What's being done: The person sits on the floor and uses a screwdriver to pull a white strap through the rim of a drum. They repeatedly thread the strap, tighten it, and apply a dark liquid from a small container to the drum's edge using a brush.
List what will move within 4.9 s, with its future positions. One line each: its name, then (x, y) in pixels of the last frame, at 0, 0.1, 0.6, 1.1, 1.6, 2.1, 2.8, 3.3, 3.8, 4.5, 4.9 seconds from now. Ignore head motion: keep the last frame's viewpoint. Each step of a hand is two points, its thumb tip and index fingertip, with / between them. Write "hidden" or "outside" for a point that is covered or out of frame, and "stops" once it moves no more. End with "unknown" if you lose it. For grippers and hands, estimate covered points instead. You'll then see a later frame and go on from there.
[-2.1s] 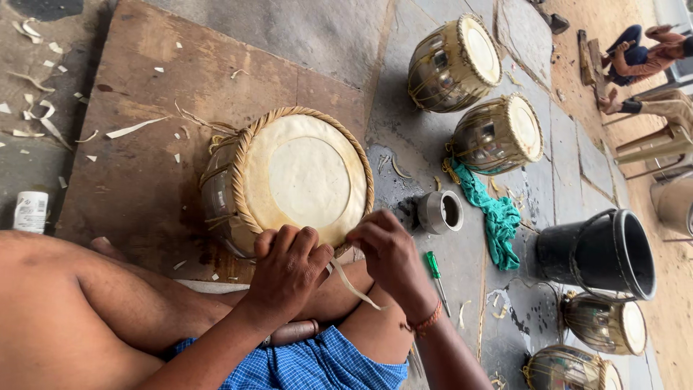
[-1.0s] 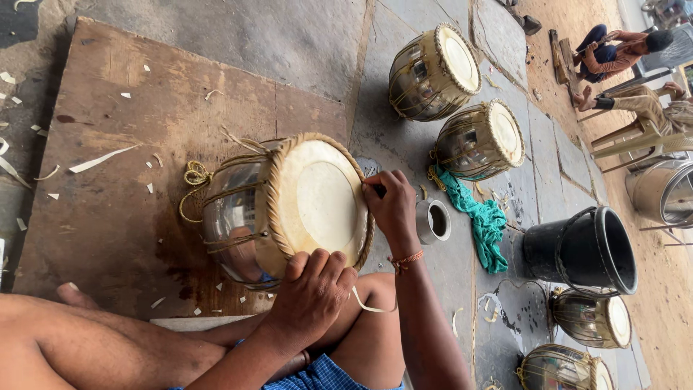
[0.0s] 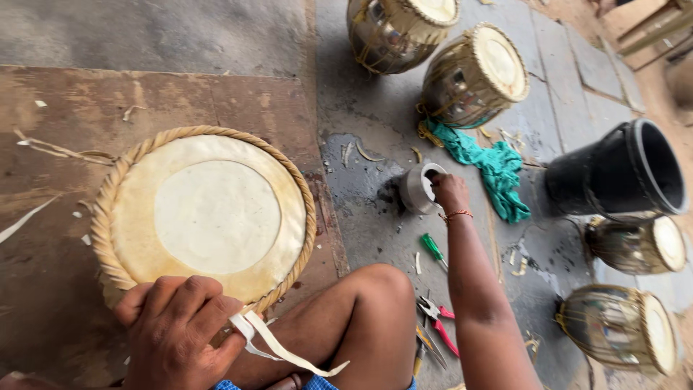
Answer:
metal drum with hide head and braided rim: (206, 222) (210, 219) (201, 226) (204, 224) (195, 204) (209, 205) (184, 225) (170, 216) (164, 216) (186, 230) (174, 225)
small dark brush: (422, 177) (433, 183) (314, 185) (269, 131) (437, 181) (459, 160) hidden hidden hidden hidden hidden
white strap: (276, 344) (279, 340) (286, 317) (286, 323) (255, 340) (267, 335) (273, 297) (260, 278) (259, 292) (262, 311) (144, 334)
left hand: (243, 324)/(235, 308) (244, 321)/(237, 303) (247, 307)/(239, 291) (241, 307)/(237, 295) (227, 315)/(216, 291) (232, 310)/(228, 290) (229, 286)/(218, 276) (210, 274)/(194, 264) (208, 284)/(189, 273) (212, 301)/(200, 289) (160, 318)/(152, 284)
right hand: (435, 187)/(432, 180) (435, 184)/(431, 177) (312, 198)/(310, 180) (270, 127)/(267, 122) (436, 183)/(439, 176) (460, 159)/(463, 151) (280, 166)/(284, 160) (254, 134)/(255, 128) (167, 117)/(169, 116) (314, 120)/(314, 107) (431, 190)/(433, 183)

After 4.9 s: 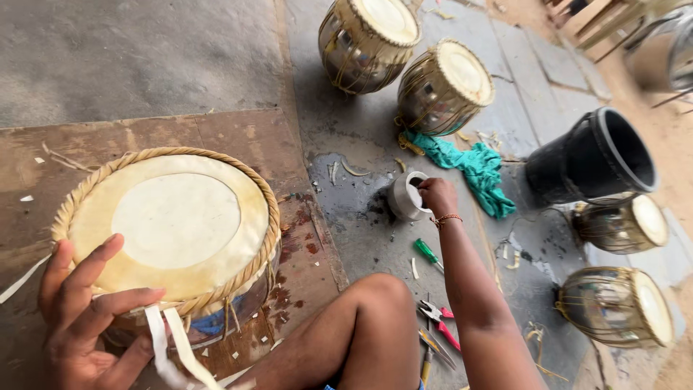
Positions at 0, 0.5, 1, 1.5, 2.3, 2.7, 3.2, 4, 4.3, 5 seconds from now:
metal drum with hide head and braided rim: (171, 241) (150, 252) (139, 260) (132, 266) (140, 261) (139, 264) (145, 257) (155, 260) (163, 260) (152, 275)
small dark brush: hidden (418, 153) (51, 265) (54, 267) (71, 187) (94, 172) (165, 138) (156, 147) hidden hidden
left hand: (167, 326)/(156, 295) (55, 301)/(15, 247) (11, 289)/outside (20, 288)/outside (40, 269)/(2, 226) (36, 265)/(1, 223) (38, 267)/(9, 226) (66, 266)/(35, 225) (69, 267)/(33, 226) (76, 285)/outside
right hand: (419, 190)/(420, 183) (421, 155)/(420, 146) (59, 271)/(41, 258) (58, 265)/(52, 255) (67, 197)/(63, 192) (93, 174)/(91, 169) (168, 138)/(167, 132) (158, 151)/(155, 145) (213, 160)/(211, 159) (81, 228)/(71, 230)

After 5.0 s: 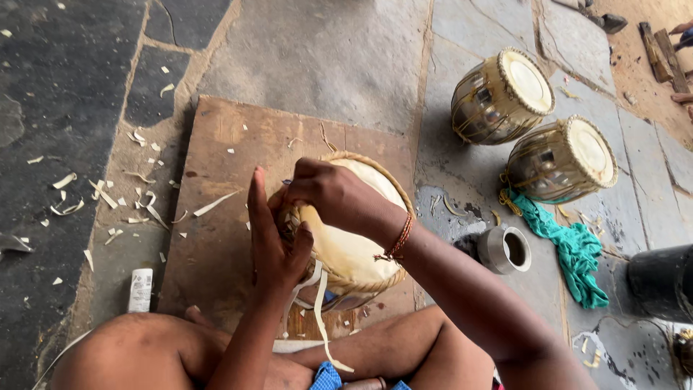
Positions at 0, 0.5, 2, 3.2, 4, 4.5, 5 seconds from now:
metal drum with hide head and braided rim: (349, 233) (341, 238) (354, 235) (382, 216) (360, 233) (354, 231) (362, 224)
small dark brush: hidden hidden hidden hidden (393, 271) (412, 251) (401, 184)
left hand: (307, 222)/(255, 174) (313, 227)/(258, 177) (303, 228)/(298, 192) (357, 249)/(362, 219) (348, 260)/(348, 231) (341, 260)/(346, 229) (337, 268)/(350, 233)
right hand: (304, 184)/(295, 184) (298, 169)/(306, 171) (415, 218)/(413, 208) (520, 242)/(523, 235) (392, 285)/(398, 271) (412, 262)/(412, 251) (410, 183)/(405, 173)

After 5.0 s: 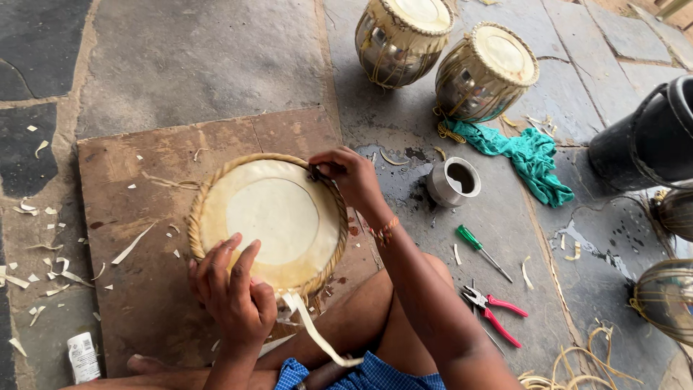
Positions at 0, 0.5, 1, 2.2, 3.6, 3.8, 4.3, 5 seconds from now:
small dark brush: (315, 172) (276, 162) (313, 172) (297, 297) (408, 215) (461, 176) (426, 196) (347, 240)
left hand: (255, 280)/(255, 243) (246, 279)/(244, 238) (240, 281)/(239, 241) (218, 253)/(195, 224) (215, 254)/(197, 222) (214, 253)/(193, 221) (209, 248)/(187, 218) (255, 242)/(224, 211)
right hand: (324, 168)/(315, 161) (270, 159)/(256, 152) (313, 178)/(309, 164) (311, 291)/(300, 284) (425, 219)/(417, 208) (469, 175)/(469, 175) (459, 173)/(459, 172) (352, 246)/(346, 228)

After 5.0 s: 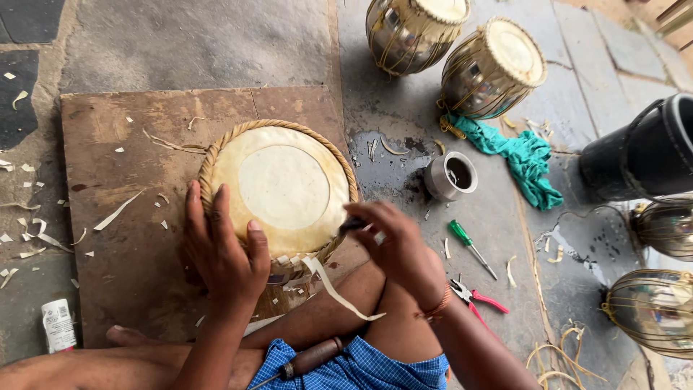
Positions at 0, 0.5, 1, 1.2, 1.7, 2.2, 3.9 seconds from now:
metal drum with hide head and braided rim: (277, 200) (269, 219) (264, 220) (266, 221) (270, 208) (281, 210) hidden
small dark brush: (350, 226) hidden hidden hidden (307, 116) (460, 271) hidden
left hand: (255, 223)/(222, 187) (256, 238)/(226, 197) (268, 231)/(234, 189) (263, 229)/(230, 189) (244, 230)/(216, 188) (254, 242)/(223, 213) unknown
right hand: (355, 233)/(350, 214) (349, 224)/(347, 219) (344, 173)/(346, 165) (335, 157)/(336, 152) (324, 122)/(321, 114) (464, 272)/(466, 265) (475, 269)/(476, 256)

